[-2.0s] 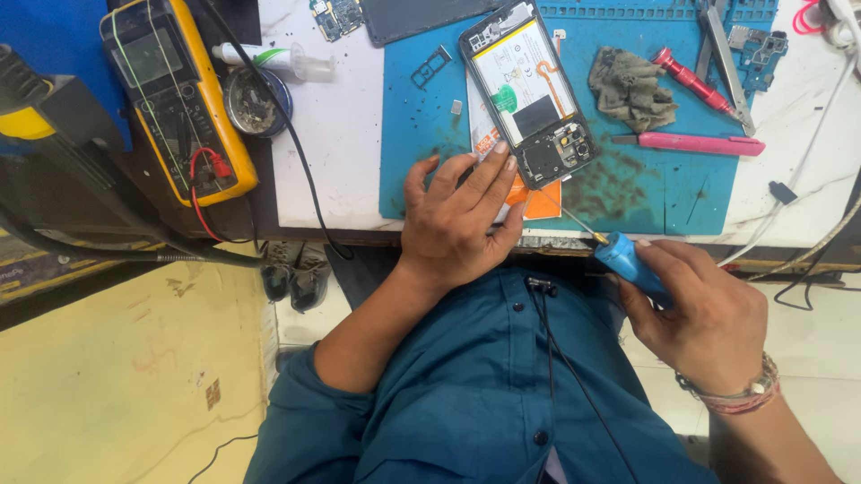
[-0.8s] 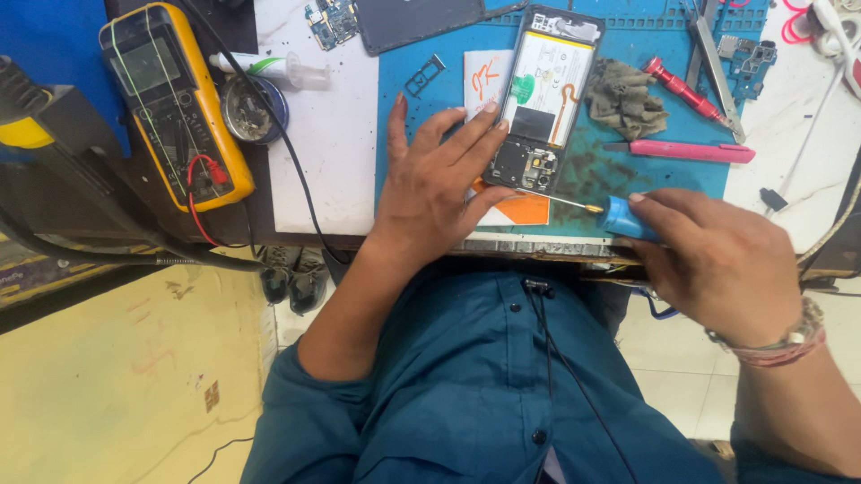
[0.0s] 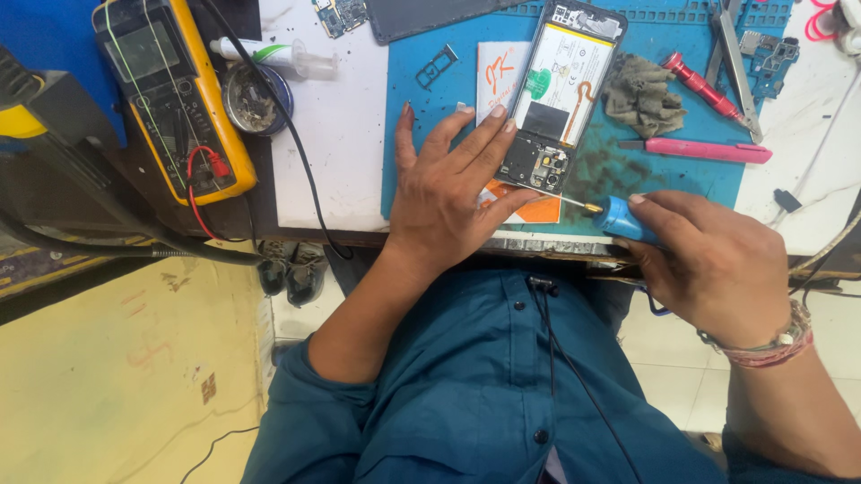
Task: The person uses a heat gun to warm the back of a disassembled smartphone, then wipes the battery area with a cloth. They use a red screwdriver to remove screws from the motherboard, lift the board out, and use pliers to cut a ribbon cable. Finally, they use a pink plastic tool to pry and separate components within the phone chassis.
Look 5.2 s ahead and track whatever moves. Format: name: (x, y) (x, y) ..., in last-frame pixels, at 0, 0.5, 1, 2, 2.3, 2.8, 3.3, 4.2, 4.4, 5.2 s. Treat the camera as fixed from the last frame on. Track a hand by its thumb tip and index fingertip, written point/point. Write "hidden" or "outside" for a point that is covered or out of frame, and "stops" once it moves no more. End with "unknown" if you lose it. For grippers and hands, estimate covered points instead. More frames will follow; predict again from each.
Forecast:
blue rotary glue remover tool: (630, 221) (620, 217) (627, 219) (668, 226) (674, 225) (678, 222) (665, 226) (624, 232) (615, 235) (664, 231)
right hand: (632, 243)/(637, 201) (618, 241)/(627, 201) (627, 241)/(638, 197) (683, 253)/(679, 209) (690, 251)/(689, 207) (688, 250)/(692, 203) (684, 250)/(680, 209) (622, 250)/(634, 214) (617, 252)/(623, 216) (640, 236)/(686, 206)

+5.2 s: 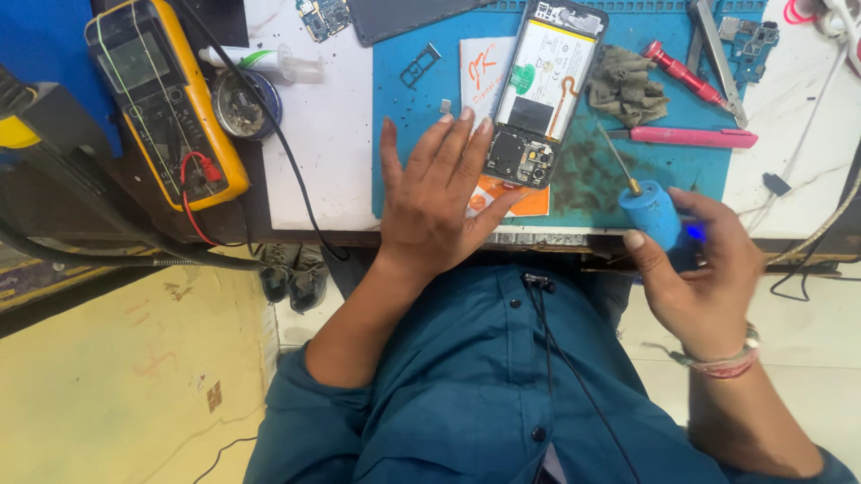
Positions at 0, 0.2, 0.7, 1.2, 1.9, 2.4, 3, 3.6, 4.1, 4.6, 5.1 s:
blue rotary glue remover tool: (652, 218) (611, 184) (596, 144) (634, 233) (632, 231) (632, 230) (629, 228) (621, 220) (634, 230) (645, 244) (644, 245)
opened smartphone with battery: (543, 94) (543, 97) (481, 125) (485, 118) stops
left hand: (517, 193)/(482, 129) (517, 214)/(492, 157) (529, 243)/(518, 209) (525, 207)/(528, 164) stops
right hand: (629, 224)/(673, 193) (599, 201)/(612, 152) (580, 171)/(608, 112) (614, 241)/(651, 216) (615, 238)/(647, 214) (613, 237)/(647, 212) (608, 234)/(643, 211) (604, 229)/(636, 202) (619, 240)/(647, 212) (628, 253)/(660, 222) (627, 253)/(658, 223)

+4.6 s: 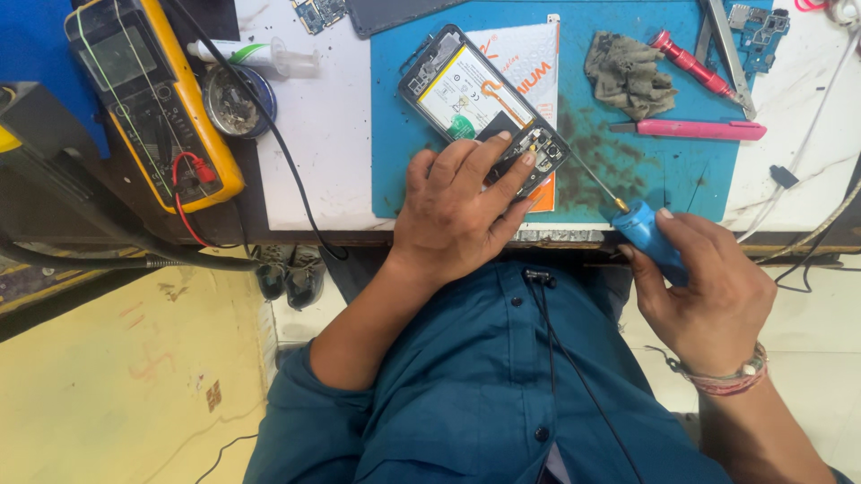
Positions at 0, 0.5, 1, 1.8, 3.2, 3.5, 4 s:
blue rotary glue remover tool: (650, 239) (648, 240) (648, 239) (647, 238) (645, 223) (591, 158) (578, 151)
left hand: (524, 202)/(526, 161) (525, 202)/(527, 160) (525, 202)/(527, 158) (525, 200)/(527, 158) (529, 201)/(522, 133) (541, 181)/(498, 92) (538, 183)/(497, 89)
right hand: (631, 248)/(665, 216) (631, 248)/(663, 217) (629, 247)/(662, 216) (631, 248)/(661, 218) (621, 227)/(664, 199) (571, 177)/(605, 133) (561, 171)/(589, 130)

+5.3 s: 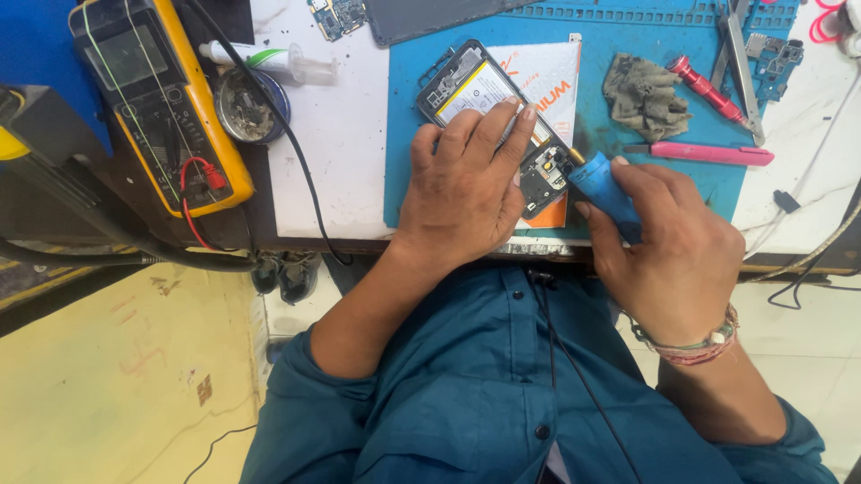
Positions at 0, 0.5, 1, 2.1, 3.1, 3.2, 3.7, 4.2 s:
blue rotary glue remover tool: (605, 192) (616, 204) (627, 218) (653, 247) (622, 211) (618, 205) (595, 175) (578, 155)
right hand: (589, 209)/(617, 167) (598, 219)/(629, 178) (610, 232)/(641, 197) (638, 259)/(669, 225) (604, 221)/(635, 184) (606, 224)/(635, 186) (587, 198)/(612, 155) (563, 168)/(589, 128)

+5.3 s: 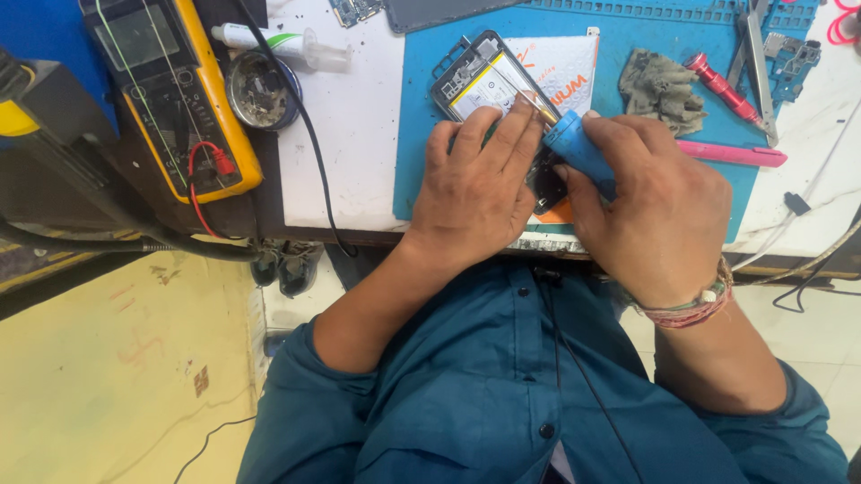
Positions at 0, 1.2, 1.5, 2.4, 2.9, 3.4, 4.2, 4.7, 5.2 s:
blue rotary glue remover tool: (580, 149) (554, 166) (553, 166) (544, 171) (549, 177) (551, 175) (654, 70) (860, 98) (850, 106)
opened smartphone with battery: (511, 121) (503, 125) (504, 124) (512, 126) (513, 127) (514, 127) (521, 132) (532, 138) (539, 146)
metal tweezers: (761, 77) (761, 77) (761, 77) (761, 77) (761, 77) (761, 77) (761, 77) (761, 77) (750, 39)
left hand: (521, 181)/(534, 116) (514, 186)/(476, 139) (514, 188)/(481, 137) (517, 190)/(488, 138) (519, 190)/(488, 138) (520, 191)/(489, 138) (515, 192)/(494, 141) (521, 197)/(506, 141) (536, 216)/(510, 151)
right hand: (566, 169)/(587, 122) (556, 190)/(565, 142) (555, 191)/(564, 142) (546, 200)/(557, 151) (553, 201)/(560, 151) (559, 202)/(563, 152) (684, 108)/(682, 63) (833, 139)/outside (753, 97)/(758, 75)

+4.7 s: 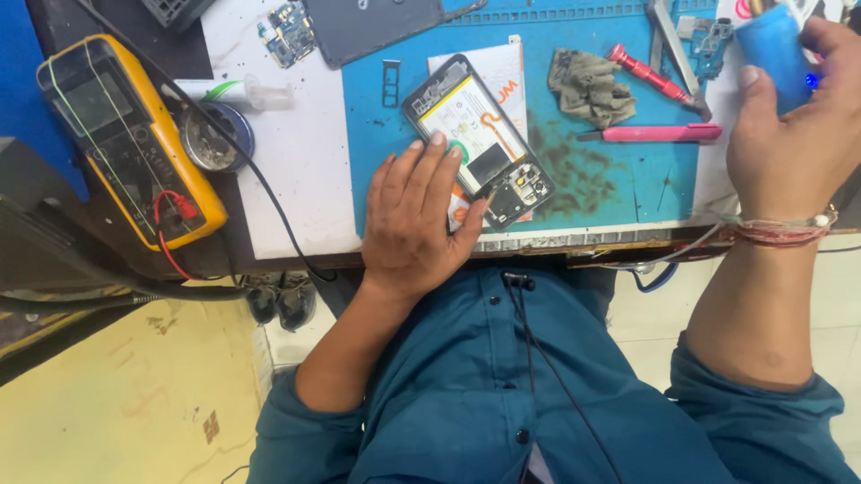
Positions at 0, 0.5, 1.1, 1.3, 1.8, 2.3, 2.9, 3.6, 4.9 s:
metal tweezers: (677, 51) (658, 19) outside (748, 12) (574, 103) (496, 109) (510, 99) (523, 116) (643, 205)
left hand: (479, 199)/(453, 149) (496, 216)/(458, 158) (494, 217)/(458, 163) (494, 217)/(458, 163) (511, 236)/(458, 151) (513, 235)/(457, 149) (514, 238)/(458, 153) stops
right hand: (767, 97)/(808, 49) (678, 71)/(678, 50) (723, 21)/(732, 10) (700, 50)/outside (522, 100)/(518, 78) (453, 124)/(444, 112) (459, 109)/(455, 99) (459, 107)/(459, 100) (589, 189)/(600, 183)

